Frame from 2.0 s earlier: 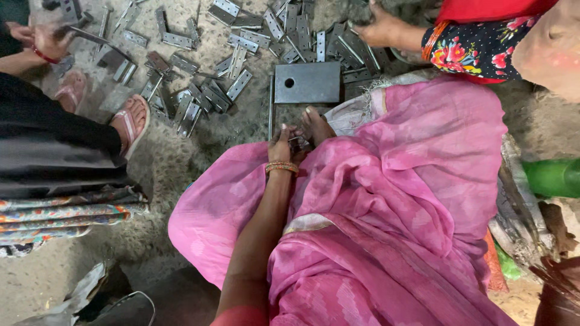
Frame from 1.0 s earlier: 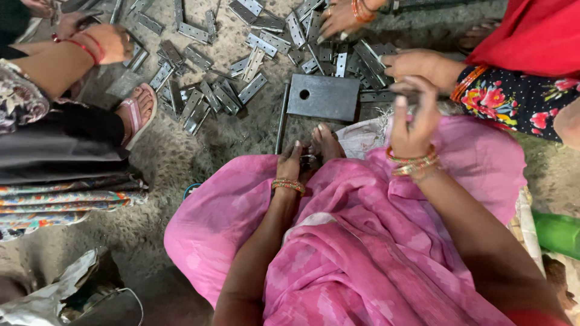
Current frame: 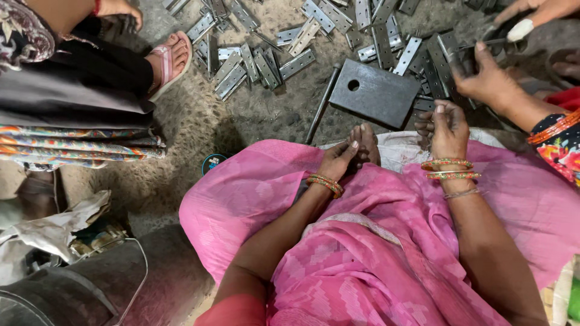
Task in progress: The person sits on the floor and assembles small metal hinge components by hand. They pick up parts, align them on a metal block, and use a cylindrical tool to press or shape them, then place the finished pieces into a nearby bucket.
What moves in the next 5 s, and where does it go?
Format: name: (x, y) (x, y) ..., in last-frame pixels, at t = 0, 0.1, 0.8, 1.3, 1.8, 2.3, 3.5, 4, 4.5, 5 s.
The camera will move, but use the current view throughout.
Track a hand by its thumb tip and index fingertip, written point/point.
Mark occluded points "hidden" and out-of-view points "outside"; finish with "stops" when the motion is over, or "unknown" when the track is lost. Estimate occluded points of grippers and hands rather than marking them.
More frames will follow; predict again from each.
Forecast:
right hand: (440, 106)/(436, 104) (440, 106)/(437, 103) (423, 114)/(428, 107) (447, 104)/(466, 99) (469, 89)/(476, 95) (464, 92)/(467, 89) (467, 85)/(472, 93) (461, 81)/(472, 88) (448, 85)/(457, 95) (461, 86)/(487, 79)

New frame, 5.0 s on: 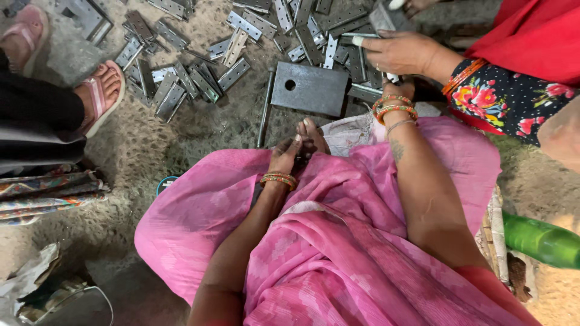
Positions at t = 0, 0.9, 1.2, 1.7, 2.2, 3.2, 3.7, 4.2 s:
small bunch of metal hinges: (302, 158) (310, 133) (266, 125) outside hidden hidden hidden hidden
left hand: (298, 136)/(305, 139) (313, 132)/(310, 128) (262, 124)/(263, 118) outside (159, 157)/(167, 148) (351, 22)/(334, 9) (368, 14)/outside (368, 42)/(371, 10)
right hand: (381, 67)/(400, 57) (329, 135)/(325, 124) (339, 95)/(329, 90) (303, 107)/(296, 103) (401, 71)/(403, 61) (373, 53)/(377, 58) (370, 57)/(388, 67) (371, 59)/(373, 76)

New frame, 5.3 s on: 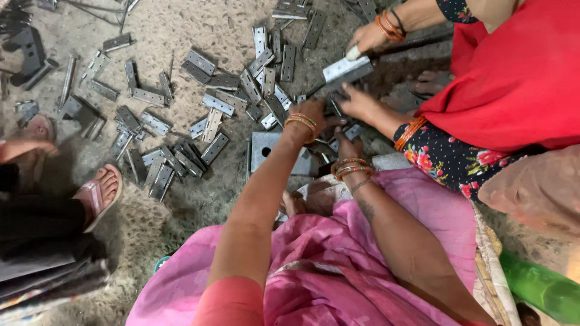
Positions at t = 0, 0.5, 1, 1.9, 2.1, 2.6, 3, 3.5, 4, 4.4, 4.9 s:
thick stack of metal hinges: (332, 132) (307, 140) (296, 142) (286, 157) (288, 157) (286, 154) (287, 153) (287, 157) (289, 156) (288, 153) (292, 151)
left hand: (343, 122)/(322, 105) (308, 152)/(290, 121) (297, 155)/(277, 132) (286, 168)/(273, 147) (287, 167)/(274, 147) (284, 162)/(272, 148) (286, 165)/(268, 141) (288, 171)/(275, 145) (290, 167)/(281, 146) (288, 161)/(279, 144) (295, 165)/(283, 141)
right hand: (335, 125)/(339, 129) (306, 146)/(313, 136) (300, 149)/(306, 131) (298, 170)/(290, 145) (299, 169)/(291, 143) (298, 159)/(292, 142) (301, 162)/(296, 143) (298, 164)/(291, 145) (298, 165)/(293, 144) (298, 160)/(293, 141) (300, 159)/(298, 141)

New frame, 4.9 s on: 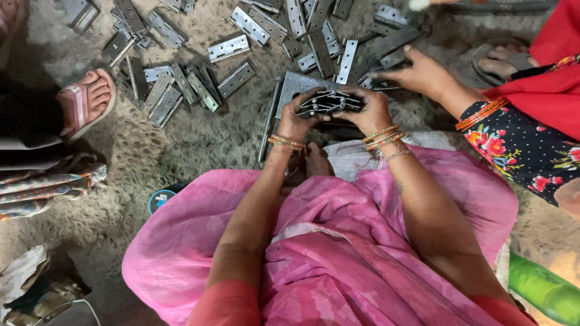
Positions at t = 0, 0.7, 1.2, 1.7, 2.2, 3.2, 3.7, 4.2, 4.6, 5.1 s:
left hand: (329, 119)/(322, 89) (332, 118)/(323, 90) (328, 111)/(320, 91) (326, 110)/(319, 90) (326, 109)/(320, 89) (326, 110)/(322, 90) (322, 111)/(319, 93) (324, 114)/(322, 94) (308, 120)/(299, 87) (266, 132)/(259, 129)
right hand: (336, 114)/(340, 93) (345, 118)/(337, 93) (365, 113)/(349, 87) (366, 108)/(351, 88) (345, 102)/(346, 77) (326, 116)/(336, 83) (328, 114)/(330, 91) (327, 116)/(329, 94) (327, 112)/(329, 89) (322, 111)/(324, 88)

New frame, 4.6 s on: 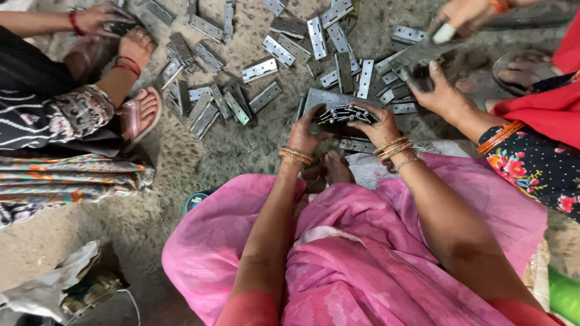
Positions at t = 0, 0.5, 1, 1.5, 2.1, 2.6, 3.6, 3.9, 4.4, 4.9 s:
thick stack of metal hinges: (346, 116) (343, 115) (341, 116) (343, 116) (349, 114) (348, 116) (347, 116) (351, 118) (356, 108) (353, 128)
cylindrical steel rod tool: (299, 110) (302, 128) (294, 112) (354, 132) (359, 129) (348, 122) (299, 116) (297, 127) stops
left hand: (331, 133)/(321, 103) (291, 145)/(285, 143) (280, 127)/(285, 132) (328, 157)/(322, 153) (337, 155)/(330, 151) (334, 156)/(330, 149) (304, 138)/(294, 123) (345, 133)/(332, 102) (354, 115)/(342, 101) (349, 142)/(330, 127)
right hand: (349, 125)/(350, 104) (344, 124)/(345, 102) (342, 125)/(344, 104) (342, 124)/(344, 102) (349, 122)/(350, 100) (348, 122)/(352, 101) (347, 122)/(349, 100) (352, 123)/(354, 100) (358, 109)/(362, 94) (358, 125)/(361, 115)

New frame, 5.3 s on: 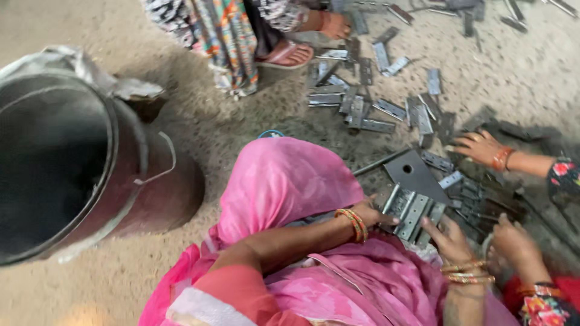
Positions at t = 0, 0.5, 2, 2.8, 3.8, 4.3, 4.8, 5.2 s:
thick stack of metal hinges: (412, 215) (383, 179) hidden hidden hidden hidden hidden hidden
single metal hinge: (422, 214) (422, 214) (422, 214) (413, 208) (377, 191) (385, 199) (349, 105) (10, 154)
left hand: (396, 223)/(390, 204) (375, 195)/(376, 172) (379, 128)/(386, 125) (358, 145)/(358, 150) (372, 178)/(375, 176) (387, 186)/(391, 179) (334, 99)/(339, 81) (143, 73)/(159, 75)
right hand: (425, 221)/(422, 214) (420, 211)/(432, 169) (457, 238)/(461, 230) (411, 205)/(426, 204) (384, 196)/(385, 193) (398, 203)/(393, 199) (421, 207)/(409, 201) (422, 202)/(409, 197)

